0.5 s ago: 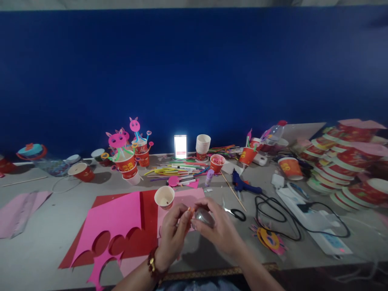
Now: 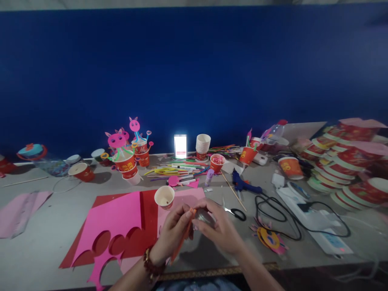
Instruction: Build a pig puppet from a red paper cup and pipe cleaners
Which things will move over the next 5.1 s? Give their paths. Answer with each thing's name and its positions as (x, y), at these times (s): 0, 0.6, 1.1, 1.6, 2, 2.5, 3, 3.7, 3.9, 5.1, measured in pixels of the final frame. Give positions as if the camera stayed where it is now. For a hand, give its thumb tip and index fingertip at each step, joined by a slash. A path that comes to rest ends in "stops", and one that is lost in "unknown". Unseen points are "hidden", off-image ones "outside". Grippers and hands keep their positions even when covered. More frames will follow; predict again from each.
bundle of orange straws: (182, 237) (180, 234) (178, 230) (183, 235) (184, 233) (190, 226) (195, 233) (196, 236) (189, 229) (194, 246)
clear tape roll: (205, 217) (203, 219) (197, 213) (195, 209) (197, 204) (197, 206) (205, 213) (205, 210) (199, 205) (204, 203)
black-handled scissors: (232, 212) (232, 212) (226, 214) (226, 213) (231, 223) (232, 230) (236, 253) (235, 253) (238, 250) (233, 216)
left hand: (191, 212)/(192, 220) (194, 217)/(190, 222) (186, 207)/(185, 213) (194, 209)/(191, 215) (193, 208)/(191, 213) (197, 225)/(195, 226) (201, 236)/(199, 236) (200, 238)/(201, 240) (199, 236)/(196, 235) (204, 262)/(200, 253)
right hand: (196, 220)/(194, 212) (195, 224)/(191, 209) (224, 215)/(229, 209) (230, 220)/(232, 216) (238, 229)/(238, 228) (239, 235)/(241, 238) (245, 275)/(250, 265) (238, 267)/(245, 260) (241, 266)/(250, 259) (208, 212)/(203, 200)

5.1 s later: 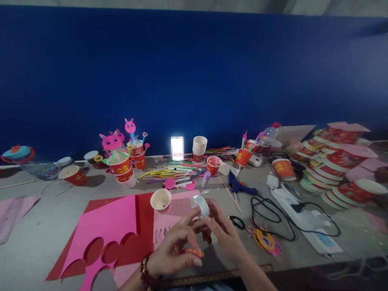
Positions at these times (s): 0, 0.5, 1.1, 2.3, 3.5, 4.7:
bundle of orange straws: (192, 251) (189, 248) (187, 244) (170, 239) (179, 238) (182, 240)
clear tape roll: (201, 207) (201, 211) (195, 209) (191, 217) stops
left hand: (201, 268)/(198, 258) (194, 260)/(190, 253) (193, 253)/(189, 248) (174, 234)/(174, 234) (181, 220)/(181, 222) (185, 226)/(187, 230)
right hand: (205, 216)/(200, 203) (202, 221)/(202, 209) (198, 220)/(196, 214) (197, 221)/(196, 226) (194, 220)/(189, 223) (196, 223)/(192, 224)

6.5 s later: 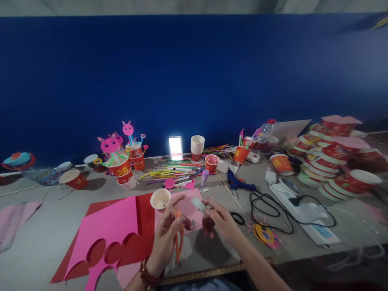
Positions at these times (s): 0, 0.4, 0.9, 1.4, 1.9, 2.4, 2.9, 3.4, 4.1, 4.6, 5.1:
bundle of orange straws: (179, 238) (180, 237) (182, 245) (182, 244) (185, 241) (186, 243) (189, 240) (191, 234) (195, 232) (197, 227) (199, 222)
clear tape roll: (199, 205) (220, 195) stops
left hand: (181, 216)/(182, 219) (183, 217)/(183, 220) (190, 227)/(186, 227) (185, 219)/(186, 221) (182, 219)/(193, 228) (188, 216)/(195, 227) (188, 217)/(197, 228) (196, 221)/(198, 225) (192, 221)/(195, 231) (191, 216)/(193, 231) (188, 219)/(194, 236)
right hand: (203, 208)/(198, 209) (220, 197)/(218, 195) (189, 223)/(192, 224) (188, 222)/(194, 223) (186, 226)/(191, 221) (191, 219)/(191, 217) (191, 217)/(192, 215) (188, 211)/(197, 217) (193, 203)/(196, 213) (194, 200)/(198, 210) (198, 196)/(202, 206)

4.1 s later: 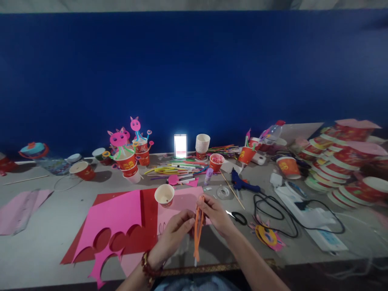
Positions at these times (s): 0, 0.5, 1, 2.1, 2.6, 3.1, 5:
bundle of orange straws: (198, 228) (200, 223) (202, 219) (197, 217) (197, 217) (196, 218) (203, 220)
left hand: (195, 217)/(198, 227) (195, 212)/(195, 226) (191, 214)/(196, 232) (209, 228)/(206, 232) (201, 221)/(208, 237) (195, 217)/(205, 232) unknown
right hand: (197, 200)/(200, 209) (198, 197)/(202, 207) (202, 193)/(206, 203) (195, 198)/(200, 207) (194, 201)/(195, 203) unknown

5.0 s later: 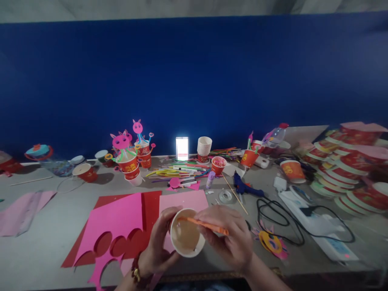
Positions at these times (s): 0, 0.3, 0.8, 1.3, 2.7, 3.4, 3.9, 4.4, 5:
bundle of orange straws: (205, 226) (203, 228) (198, 233) (196, 233) (201, 233) (201, 225) (201, 226) (203, 231) (200, 232)
red paper cup with punched holes: hidden (188, 231) (188, 228) (187, 227) (184, 229) (185, 228) (187, 226) (186, 229) (181, 228)
right hand: (203, 225)/(197, 221) (199, 228)/(192, 225) (194, 235)/(190, 232) (192, 233)/(189, 233) (197, 226)/(189, 228) (198, 221)/(186, 219) (196, 222)/(185, 217) (200, 227)/(185, 225) (199, 229)/(184, 225)

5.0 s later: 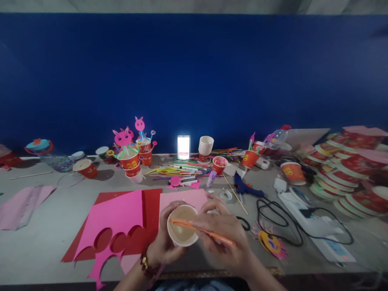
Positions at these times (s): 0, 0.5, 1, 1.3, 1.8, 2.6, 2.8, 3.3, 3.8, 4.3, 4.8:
bundle of orange straws: (204, 230) (202, 235) (203, 235) (203, 235) (203, 232) (196, 233) (195, 234) (193, 234) (193, 233) (193, 232) (187, 226)
red paper cup with punched holes: (183, 226) (181, 226) (183, 226) (182, 226) (184, 227) (191, 240) (191, 238) (191, 237) (192, 236) stops
left hand: (187, 248)/(177, 208) (187, 245)/(176, 207) (189, 246)/(179, 208) (188, 247)/(176, 207) (192, 254)/(176, 204) (193, 281)/(190, 213) (192, 279)/(188, 214) (192, 279)/(187, 214) (193, 275)/(187, 212) (192, 273)/(186, 212) (192, 266)/(186, 210)
right hand: (202, 227)/(187, 223) (202, 231)/(188, 234) (202, 231)/(188, 230) (200, 232)/(188, 231) (202, 230)/(189, 231) (197, 235)/(185, 231) (199, 234)/(188, 230) (202, 235)/(196, 237) (202, 236)/(198, 237) (200, 233)/(195, 235) (199, 226)/(193, 221)

